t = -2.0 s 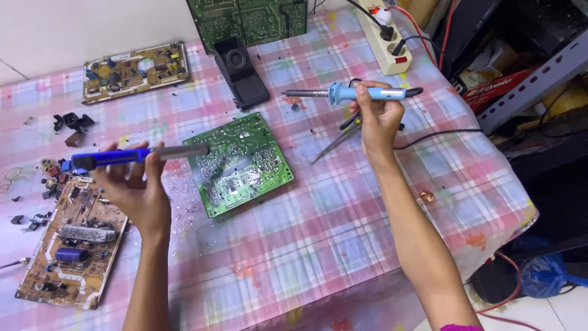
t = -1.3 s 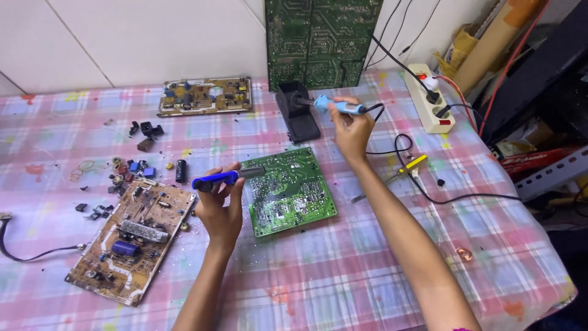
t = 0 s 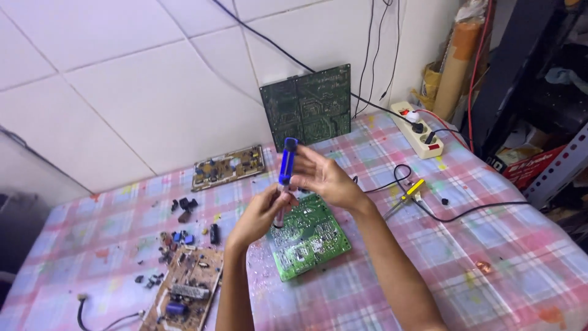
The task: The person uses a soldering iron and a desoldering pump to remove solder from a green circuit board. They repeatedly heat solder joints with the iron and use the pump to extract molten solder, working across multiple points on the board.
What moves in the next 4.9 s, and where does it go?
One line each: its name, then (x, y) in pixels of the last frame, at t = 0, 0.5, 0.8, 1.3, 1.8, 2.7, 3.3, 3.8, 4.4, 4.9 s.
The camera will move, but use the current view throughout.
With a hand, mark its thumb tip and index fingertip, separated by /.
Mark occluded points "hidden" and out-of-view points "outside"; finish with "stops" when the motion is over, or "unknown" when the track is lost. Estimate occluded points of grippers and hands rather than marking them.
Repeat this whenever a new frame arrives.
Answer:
blue and silver desoldering pump: (284, 182) (294, 169) (294, 181) (294, 174) (297, 174) (297, 181) (285, 176) (299, 183) (291, 180) (338, 191)
left hand: (290, 197)/(293, 202) (299, 185)/(297, 186) (295, 188)/(307, 194) (299, 186)/(304, 196) (307, 191)/(307, 191) (304, 187)/(314, 191) (293, 188)/(297, 193) (305, 191)/(310, 203) (300, 187)/(297, 188) (329, 202)/(345, 216)
right hand: (287, 185)/(285, 145) (282, 170)/(298, 155) (291, 171)/(283, 157) (282, 176)/(287, 161) (285, 179)/(293, 160) (291, 178)/(296, 166) (279, 173)/(287, 157) (297, 174)/(295, 159) (290, 167)/(294, 162) (360, 126)/(354, 152)

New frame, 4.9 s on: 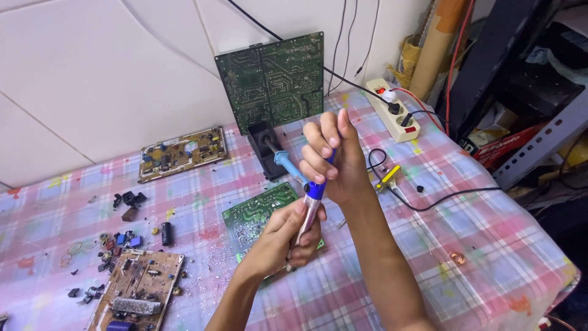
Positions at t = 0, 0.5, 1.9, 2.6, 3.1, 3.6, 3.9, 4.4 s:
light blue soldering iron: (284, 161) (284, 161) (284, 161) (333, 166) (332, 175) (330, 177) (327, 179) (329, 170)
blue and silver desoldering pump: (314, 193) (322, 207) (208, 234) (234, 238) (251, 245) stops
left hand: (304, 206)/(323, 220) (318, 217)/(330, 233) (221, 232)/(205, 227) (244, 236)/(231, 229) (263, 244)/(252, 238) stops
right hand: (344, 112)/(335, 145) (351, 122)/(349, 164) (295, 197)/(301, 177) (340, 155)/(343, 158) (336, 161)/(340, 167) (336, 162)/(338, 169) (332, 164)/(336, 169) (335, 153)/(340, 164)

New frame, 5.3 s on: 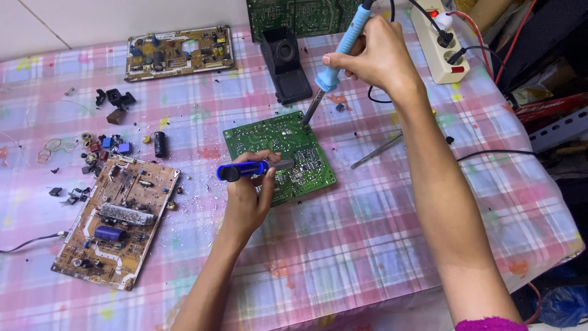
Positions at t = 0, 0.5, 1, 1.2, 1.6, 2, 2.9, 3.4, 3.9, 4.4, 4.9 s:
light blue soldering iron: (334, 66) (332, 71) (324, 72) (324, 73) (322, 78) (323, 80) (331, 80) (330, 82) (347, 83) (381, 86) (416, 94)
blue and silver desoldering pump: (259, 167) (259, 168) (260, 168) (259, 168) (255, 163) (164, 187) (221, 148) (264, 127) (266, 129) (275, 129) (302, 87)
left hand: (271, 172)/(264, 158) (270, 171)/(265, 159) (270, 172)/(263, 160) (270, 171)/(263, 159) (268, 165)/(259, 153) (105, 216)/(171, 196) (239, 152)/(223, 135) (276, 132)/(261, 120) (276, 133)/(261, 121) (286, 133)/(269, 121) (318, 98)/(304, 81)
right hand: (322, 59)/(343, 66) (319, 63)/(345, 71) (309, 70)/(341, 71) (310, 72)/(339, 70) (313, 79)/(321, 70) (316, 83)/(322, 77) (323, 82)/(330, 72) (322, 80)/(330, 76) (346, 77)/(351, 78) (385, 80)/(386, 77) (428, 82)/(430, 84)

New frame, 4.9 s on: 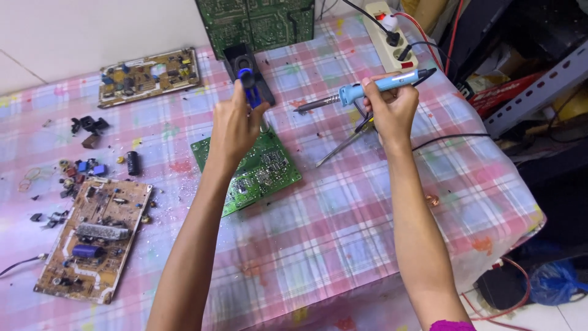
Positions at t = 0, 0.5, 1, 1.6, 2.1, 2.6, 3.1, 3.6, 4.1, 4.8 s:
light blue soldering iron: (358, 91) (326, 105) (313, 112) (316, 110) (309, 112) (309, 115) (307, 123) (293, 137) (287, 144) (289, 143)
blue and silver desoldering pump: (252, 96) (213, 160) (220, 169) (234, 180) (199, 167) (208, 164) (202, 129) (177, 148) (174, 158) (179, 139)
small green circuit board: (247, 168) (247, 168) (247, 165) (240, 146) stops
left hand: (268, 104)/(252, 90) (227, 157)/(214, 155) (231, 168)/(219, 163) (246, 182)/(236, 173) (213, 168)/(193, 163) (221, 163)/(206, 159) (212, 126)/(196, 121) (178, 131)/(171, 136) (143, 147)/(182, 147) (201, 133)/(177, 125)
right hand: (364, 79)/(368, 80) (331, 92)/(334, 95) (319, 100)/(323, 101) (324, 99)/(326, 100) (315, 104)/(320, 104) (314, 106)/(320, 109) (311, 120)/(318, 121) (292, 139)/(299, 139) (285, 152)/(289, 151) (287, 148)/(291, 149)

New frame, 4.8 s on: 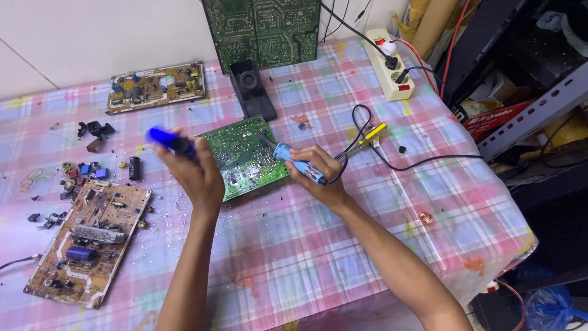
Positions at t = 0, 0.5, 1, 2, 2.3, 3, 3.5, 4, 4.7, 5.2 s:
light blue soldering iron: (288, 155) (293, 151) (294, 151) (313, 138) (318, 136) (312, 142) (307, 144) stops
blue and silver desoldering pump: (182, 147) (215, 139) (223, 142) (235, 142) (243, 111) (192, 137) (207, 162) (148, 177) (135, 182) (134, 175)
left hand: (204, 142)/(182, 134) (228, 140)/(209, 132) (233, 143)/(216, 136) (245, 144)/(231, 135) (258, 123)/(248, 110) (207, 137)/(193, 129) (217, 163)/(203, 151) (136, 183)/(165, 176) (130, 180)/(86, 176) (145, 160)/(124, 158)
right hand: (285, 161)/(289, 161) (294, 153)/(298, 154) (293, 152)/(297, 155) (317, 137)/(320, 138) (322, 134)/(325, 136) (315, 140)/(319, 140) stops

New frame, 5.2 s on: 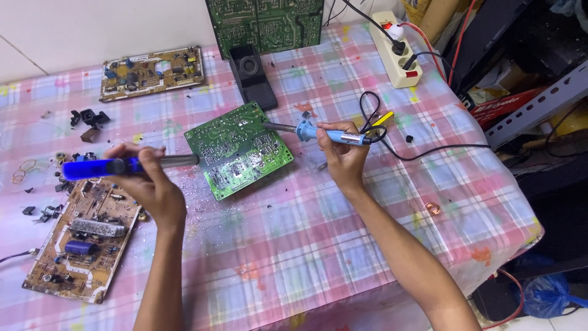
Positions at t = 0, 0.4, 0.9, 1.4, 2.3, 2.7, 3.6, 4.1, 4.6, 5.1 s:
light blue soldering iron: (313, 131) (313, 131) (307, 132) (307, 129) (272, 88) (303, 121) (299, 130) stops
blue and silver desoldering pump: (133, 165) (206, 171) (200, 170) stops
left hand: (144, 150)/(121, 148) (219, 162)/(208, 160) (216, 163)/(204, 159) (214, 162)/(204, 158) (215, 159)/(204, 159) (214, 158)/(206, 154) (219, 161)/(210, 157) stops
right hand: (320, 132)/(323, 127) (319, 129)/(324, 128) (313, 130)/(317, 129) (313, 124)/(316, 126) (264, 83)/(272, 80) (307, 117)/(309, 115) (302, 131)/(303, 124) (307, 128)/(308, 123) stops

